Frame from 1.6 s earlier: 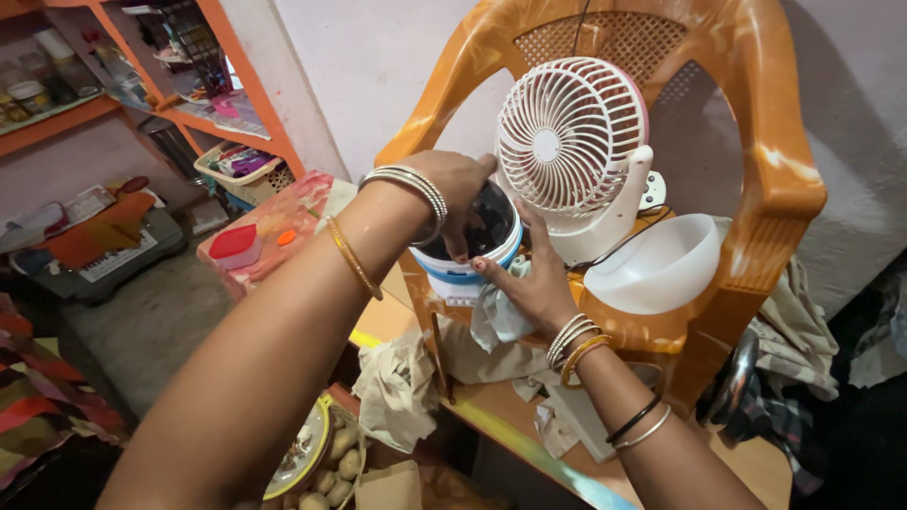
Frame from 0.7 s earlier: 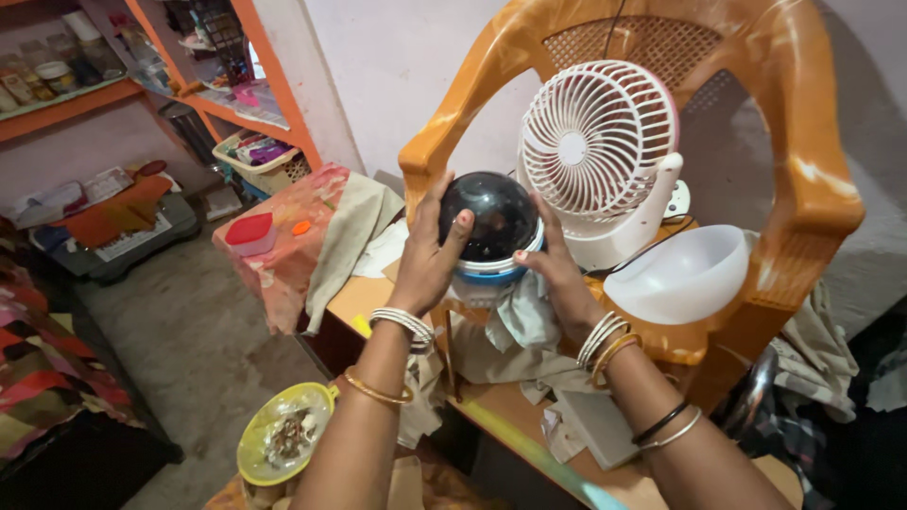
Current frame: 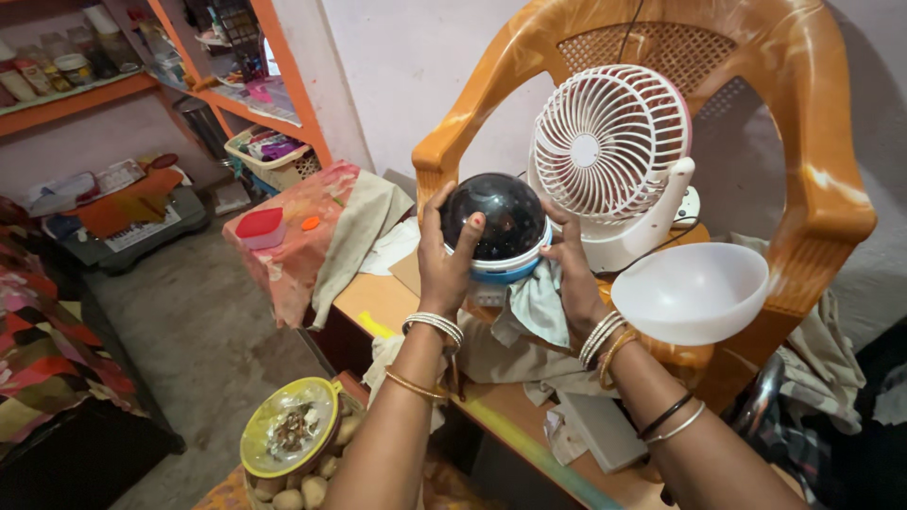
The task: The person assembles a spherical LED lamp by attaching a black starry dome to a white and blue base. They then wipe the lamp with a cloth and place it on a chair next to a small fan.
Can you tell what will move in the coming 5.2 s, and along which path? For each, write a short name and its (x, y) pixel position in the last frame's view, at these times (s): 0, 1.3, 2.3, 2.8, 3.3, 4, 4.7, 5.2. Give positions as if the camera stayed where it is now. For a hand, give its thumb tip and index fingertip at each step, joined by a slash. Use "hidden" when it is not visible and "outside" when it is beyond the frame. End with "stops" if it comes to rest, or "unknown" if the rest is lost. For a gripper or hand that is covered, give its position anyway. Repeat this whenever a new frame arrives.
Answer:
blue and white lamp base: (496, 273) (495, 272) (497, 255) (500, 265) (505, 268) (496, 277) (489, 277) (484, 285)
black starry dome: (493, 217) (492, 215) (477, 186) (481, 207) (495, 217) (495, 221) (494, 221) (486, 228)
pale blue wiping cloth: (536, 307) (534, 312) (528, 315) (530, 313) (530, 315) (529, 316) (537, 318) (517, 326)
left hand: (479, 216)/(451, 185) (484, 244)/(454, 191) (475, 213)/(435, 157) (488, 243)/(443, 169) (502, 261)/(461, 183) (500, 266)/(460, 182) (453, 233)/(420, 170) (726, 367)/(715, 287)
right hand: (548, 250)/(542, 201) (506, 270)/(545, 198) (499, 280)/(538, 203) (502, 283)/(542, 203) (505, 280)/(542, 203) (501, 280)/(541, 198) (499, 295)/(553, 189) (491, 298)/(551, 196)

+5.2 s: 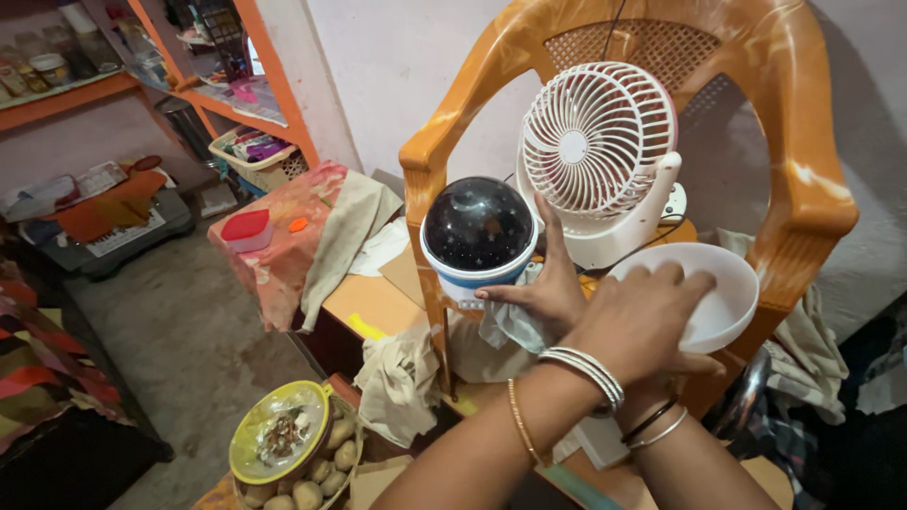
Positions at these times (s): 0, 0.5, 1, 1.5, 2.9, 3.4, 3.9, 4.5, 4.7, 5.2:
blue and white lamp base: (476, 283) (484, 276) (480, 280) (486, 277) (495, 287) (509, 276) (501, 237) (484, 239) (494, 243) (507, 241)
black starry dome: (478, 225) (491, 240) hidden hidden hidden hidden hidden hidden hidden hidden
translucent white dome cover: (694, 293) (472, 156) (486, 217) (489, 215) (493, 223) (498, 218) (518, 162) (532, 192) (554, 209) (563, 208)
pale blue wiping cloth: (510, 324) (516, 322) (512, 324) (520, 319) (503, 326) (508, 327) (548, 313) (600, 265) (617, 276) (608, 292)
left hand: (720, 364)/(708, 283) (428, 133)/(421, 113) (432, 186)/(426, 191) (432, 189)/(431, 197) (501, 244)/(458, 182) (473, 252)/(491, 161) (488, 275)/(419, 163) (488, 284)/(414, 203) (506, 300)/(424, 204) (510, 306)/(445, 209)
right hand: (483, 297)/(543, 192) (488, 295)/(541, 196) (478, 295)/(542, 184) (485, 294)/(541, 187) (470, 293)/(530, 199) (471, 282)/(536, 198) (547, 235)/(535, 198) (627, 182)/(596, 118) (564, 227)/(554, 137) (568, 226)/(550, 152)

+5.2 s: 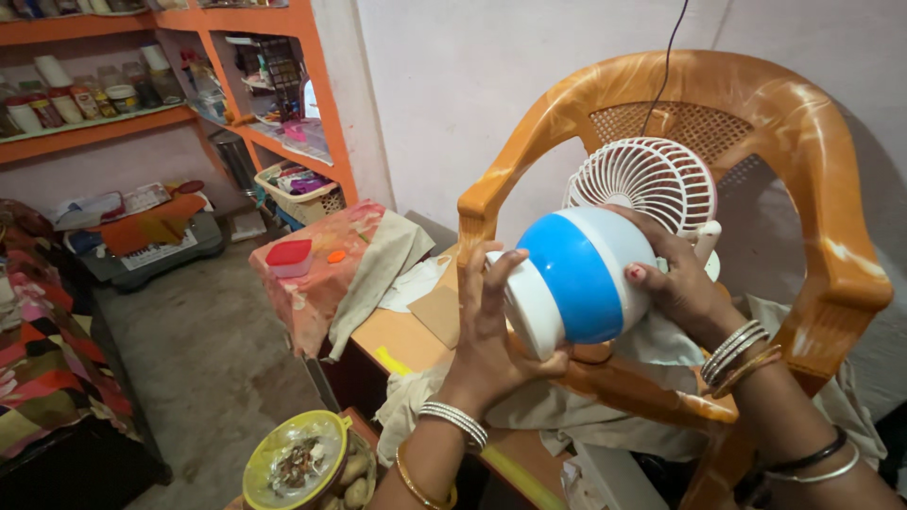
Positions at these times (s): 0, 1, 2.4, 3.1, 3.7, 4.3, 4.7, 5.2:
blue and white lamp base: (564, 286) (578, 274) (592, 254) (520, 235) (586, 333) (611, 271) (578, 279) (553, 291)
translucent white dome cover: (616, 261) (613, 224) (629, 200) (584, 217) (595, 277) (619, 207) (583, 220) (549, 228)
pale blue wiping cloth: (658, 341) (633, 354) (597, 346) (540, 275) (499, 259) (517, 345) (538, 338) (534, 358)
left hand: (563, 348)/(517, 253) (587, 343)/(476, 246) (622, 329)/(498, 264) (597, 284)/(575, 260) (602, 229)/(574, 210) (511, 288)/(526, 276) (553, 342)/(555, 287) (544, 336)/(531, 318)
right hand: (625, 277)/(601, 210) (670, 265)/(611, 260) (622, 280)/(601, 275) (592, 291)/(561, 272) (562, 338)/(584, 278) (697, 287)/(581, 262) (640, 283)/(578, 274) (593, 296)/(558, 265)

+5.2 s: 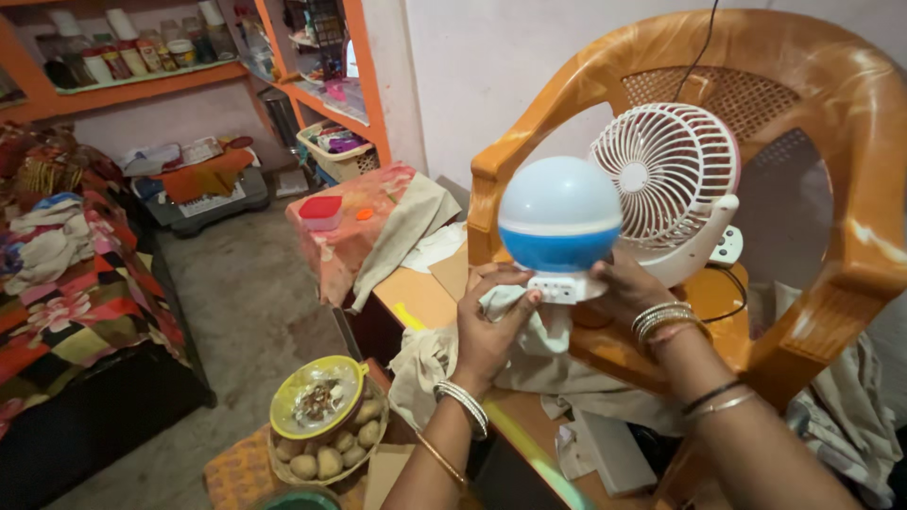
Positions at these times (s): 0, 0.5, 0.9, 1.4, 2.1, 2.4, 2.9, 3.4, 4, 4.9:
blue and white lamp base: (558, 258) (542, 276) stops
translucent white dome cover: (560, 195) (549, 225) (551, 221) (548, 228) stops
pale blue wiping cloth: (527, 317) (509, 318) (498, 306) (531, 323) stops
left hand: (539, 297)/(529, 280) (510, 298)/(504, 281) (493, 271)/(492, 258) (520, 288)/(491, 275) (511, 284)/(486, 273) (510, 286)/(490, 273) (508, 286)/(487, 273) (506, 284)/(490, 270) stops
right hand: (595, 264)/(567, 234) (554, 297)/(570, 226) (537, 292)/(620, 197) (536, 291)/(607, 208) stops

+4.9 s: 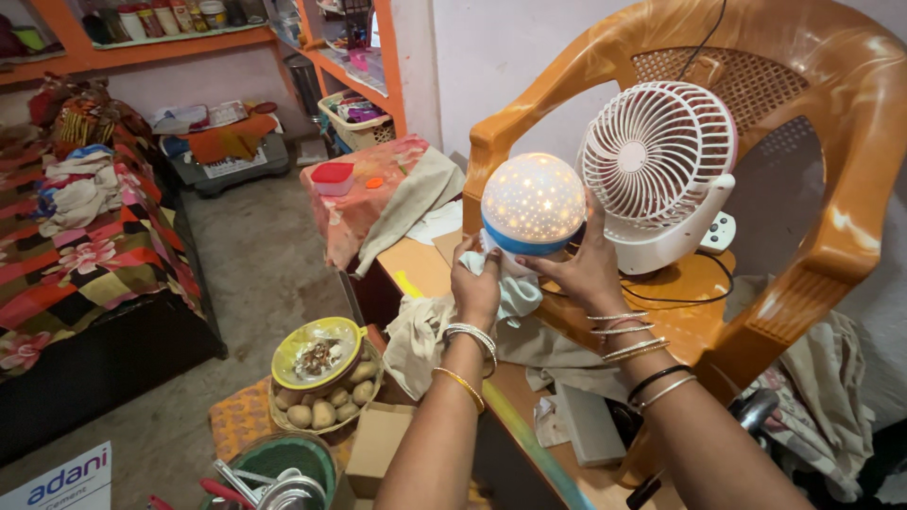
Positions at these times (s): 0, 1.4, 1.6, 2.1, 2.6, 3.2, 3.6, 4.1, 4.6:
blue and white lamp base: (524, 245) (528, 246) (528, 247) (528, 248) (528, 247) (525, 252) (526, 254) (526, 245) (495, 240)
translucent white dome cover: (534, 197) (535, 197) (534, 197) (534, 198) (536, 197) (534, 198) (536, 201) (536, 193) (501, 199)
pale blue wiping cloth: (513, 289) (513, 291) (513, 292) (511, 291) (513, 291) (513, 295) (512, 295) (506, 293) (525, 176)
left hand: (498, 249)/(482, 235) (499, 250)/(475, 236) (499, 250)/(482, 236) (499, 252)/(483, 236) (500, 252)/(476, 236) (500, 255)/(482, 238) (500, 254)/(483, 239) (482, 253)/(459, 258) (610, 215)/(595, 208)
right hand: (520, 262)/(591, 183) (522, 261)/(589, 184) (521, 261)/(588, 184) (522, 262)/(589, 184) (522, 263)/(591, 185) (540, 236)/(601, 184) (535, 231)/(570, 187) (528, 246)/(573, 185) (533, 261)/(570, 202)

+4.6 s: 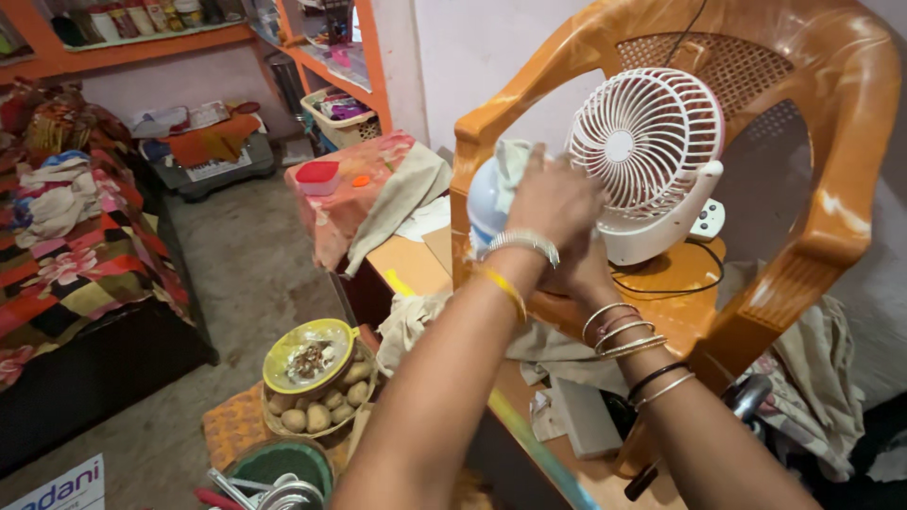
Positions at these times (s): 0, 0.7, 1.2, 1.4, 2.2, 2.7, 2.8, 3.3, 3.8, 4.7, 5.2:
blue and white lamp base: (485, 234) (541, 248) (544, 252) (538, 247) (606, 304) (598, 281) (587, 271) (556, 261) (524, 267) (537, 234) (537, 234)
translucent white dome cover: (489, 191) (526, 192) (524, 193) (539, 180) (602, 229) (627, 225) (627, 223) (588, 213) (573, 209) (559, 187) (559, 187)
pale blue wiping cloth: (513, 167) (508, 227) (508, 250) (495, 242) (552, 298) (543, 288) (503, 281) (526, 263) (463, 257) (522, 301) (541, 223)
small white and pink fan: (646, 159) (646, 159) (646, 159) (646, 159) (646, 159) (646, 159) (646, 159) (646, 159) (646, 159) (646, 159) (695, 128)
left hand: (601, 204)/(585, 197) (486, 176)/(477, 162) (483, 214)/(466, 206) (475, 204)/(476, 200) (569, 240)/(558, 217) (519, 253)/(527, 231) (476, 248)/(488, 236) (533, 254)/(508, 200) (437, 220)/(435, 193) (526, 249)/(484, 209) (505, 193)/(479, 198)
right hand: (525, 253)/(559, 192) (520, 251)/(571, 181) (527, 254)/(578, 181) (558, 234)/(579, 185) (649, 265)/(645, 213) (699, 265)/(632, 229) (697, 264)/(619, 230) (645, 243)/(571, 220) (599, 240)/(606, 202) (685, 162)/(777, 154) (721, 127)/(779, 126)

